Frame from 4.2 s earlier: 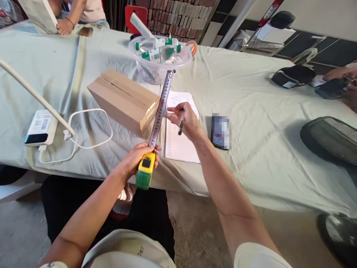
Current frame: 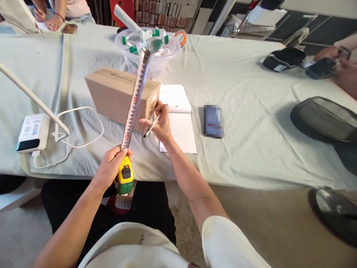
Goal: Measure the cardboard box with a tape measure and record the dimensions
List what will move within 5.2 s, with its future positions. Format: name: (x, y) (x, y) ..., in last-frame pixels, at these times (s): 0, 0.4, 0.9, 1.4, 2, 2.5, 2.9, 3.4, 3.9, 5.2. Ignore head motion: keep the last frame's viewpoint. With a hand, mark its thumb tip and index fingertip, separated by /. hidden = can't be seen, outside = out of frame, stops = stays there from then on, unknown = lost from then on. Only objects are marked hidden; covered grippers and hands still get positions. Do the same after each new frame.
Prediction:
yellow and green tape measure: (125, 177) (144, 167) (157, 146) (154, 147) (154, 147) (154, 147) (154, 146) (153, 147) (154, 147) (147, 168)
slim pen: (185, 115) (189, 114) (186, 124) (185, 124) (185, 124) (185, 125) (185, 124) (186, 125) (187, 125) (194, 130)
left hand: (131, 148)/(131, 156) (153, 142)/(155, 145) (165, 130)/(169, 129) (164, 130)/(165, 130) (164, 130)/(166, 130) (164, 131)/(168, 129) (164, 131)/(168, 129) (164, 131)/(168, 129) (164, 131)/(168, 130) (166, 144)/(167, 152)

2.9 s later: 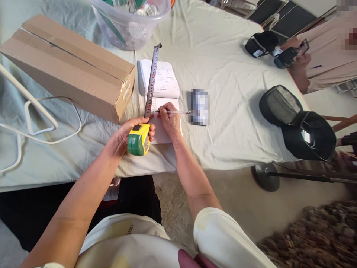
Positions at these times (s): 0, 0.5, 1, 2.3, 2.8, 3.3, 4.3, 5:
yellow and green tape measure: (139, 139) (139, 140) (139, 140) (133, 171) (76, 225) (81, 224) (22, 190) outside
brown cardboard box: (71, 67) (71, 67) (71, 67) (71, 67) (73, 86) (77, 92) (94, 89) (98, 103)
slim pen: (173, 112) (174, 112) (175, 112) (183, 119) (129, 113) (138, 116) (156, 113) (155, 115)
left hand: (151, 120)/(155, 118) (150, 121)/(155, 118) (150, 121)/(155, 119) (155, 141)/(157, 149) (89, 179)/(95, 186) (95, 180)/(98, 188) (60, 147)/(59, 157) outside
right hand: (161, 106)/(162, 113) (162, 106)/(162, 113) (164, 107)/(164, 113) (163, 102)/(170, 105) (108, 121)/(127, 101) (118, 125)/(132, 107) (137, 110)/(146, 92) (137, 115)/(146, 100)

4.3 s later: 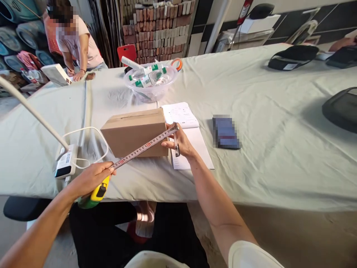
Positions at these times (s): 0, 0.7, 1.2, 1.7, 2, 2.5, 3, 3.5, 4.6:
yellow and green tape measure: (97, 193) (71, 167) (84, 174) (131, 195) (136, 195) (133, 193) (155, 189) (166, 170) (164, 171)
brown cardboard box: (136, 133) (137, 140) (137, 135) (142, 120) (146, 115) (139, 122) (128, 123) stops
slim pen: (176, 143) (176, 144) (175, 142) (179, 136) (183, 135) (165, 142) (200, 138) (197, 142) (196, 142)
left hand: (116, 168)/(114, 176) (94, 150)/(90, 156) (103, 157)/(99, 163) (135, 167)/(136, 175) (136, 167)/(138, 175) (136, 166)/(136, 174) (164, 162)/(166, 164) (172, 150)/(175, 152) (171, 152)/(174, 153)
right hand: (161, 142)/(167, 129) (162, 146)/(169, 135) (160, 141)/(169, 134) (167, 130)/(174, 131) (170, 126)/(178, 131) (151, 140)/(166, 132) (189, 128)/(184, 129) (182, 136)/(183, 143) (182, 138)/(183, 144)

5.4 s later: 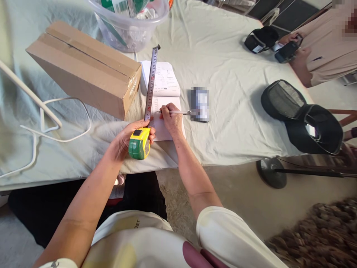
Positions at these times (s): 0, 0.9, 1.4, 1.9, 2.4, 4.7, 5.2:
yellow and green tape measure: (140, 143) (140, 143) (140, 143) (140, 144) (132, 167) (44, 194) (31, 185)
brown cardboard box: (86, 69) (86, 69) (86, 69) (86, 69) (86, 69) (102, 103) (111, 111)
slim pen: (176, 112) (176, 112) (178, 112) (172, 109) (166, 106) (160, 117) (162, 121)
left hand: (150, 122)/(155, 123) (150, 122)/(154, 124) (150, 123)/(154, 122) (151, 123)/(151, 126) (150, 135)/(160, 135) (75, 149)/(79, 158) unknown
right hand: (162, 106)/(163, 114) (164, 106)/(164, 114) (165, 105)/(165, 114) (167, 107)/(170, 103) (148, 101)/(156, 94) (141, 117)/(142, 95) (143, 122)/(146, 105)

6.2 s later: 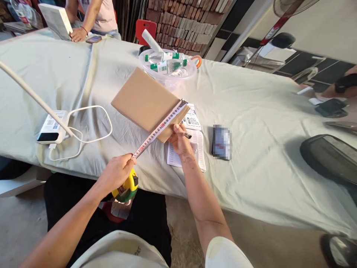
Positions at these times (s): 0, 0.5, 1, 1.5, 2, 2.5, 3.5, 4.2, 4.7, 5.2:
yellow and green tape measure: (127, 188) (125, 184) (146, 174) (165, 158) (170, 149) (166, 153) stops
brown cardboard box: (150, 104) (145, 107) (132, 107) stops
slim pen: (184, 133) (175, 135) (174, 148) (186, 138) (209, 136) (201, 145) (201, 145) (201, 145) stops
open white notebook: (187, 138) (187, 138) (188, 132) stops
left hand: (135, 160)/(135, 167) (136, 156)/(133, 164) (156, 148)/(152, 157) (173, 138)/(171, 143) (177, 131)/(176, 135) (177, 139)/(176, 141) stops
right hand: (174, 124)/(176, 128) (164, 128)/(172, 128) (164, 143)/(171, 139) (186, 128)/(182, 122) (201, 124)/(194, 121) (189, 136)/(191, 143) (188, 136)/(191, 144) (189, 136)/(192, 144) (190, 137)/(193, 144) (192, 136)/(195, 145)

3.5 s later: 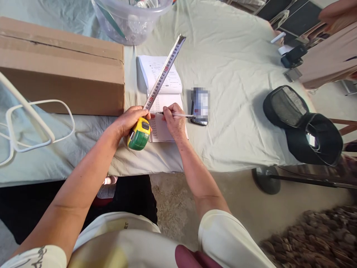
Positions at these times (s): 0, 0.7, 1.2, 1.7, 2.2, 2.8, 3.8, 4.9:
yellow and green tape measure: (139, 134) (139, 134) (139, 134) (139, 134) (139, 134) (139, 134) (135, 133) (77, 213)
brown cardboard box: (61, 69) (61, 69) (61, 69) (61, 69) (61, 69) (61, 69) (61, 69) (52, 81)
slim pen: (178, 115) (178, 115) (179, 115) (181, 115) (179, 115) (196, 117) (189, 119) (129, 103)
left hand: (151, 115)/(148, 117) (151, 115)/(148, 116) (150, 115)/(148, 117) (149, 114)/(148, 117) (149, 113)/(148, 117) (150, 115)/(148, 116) (140, 115)/(139, 116) (90, 162)/(91, 172)
right hand: (164, 107)/(167, 115) (165, 107)/(168, 116) (166, 107)/(170, 116) (168, 106)/(172, 116) (167, 107)/(170, 116) (186, 100)/(180, 105) (187, 107)/(186, 108) (109, 113)/(125, 86)

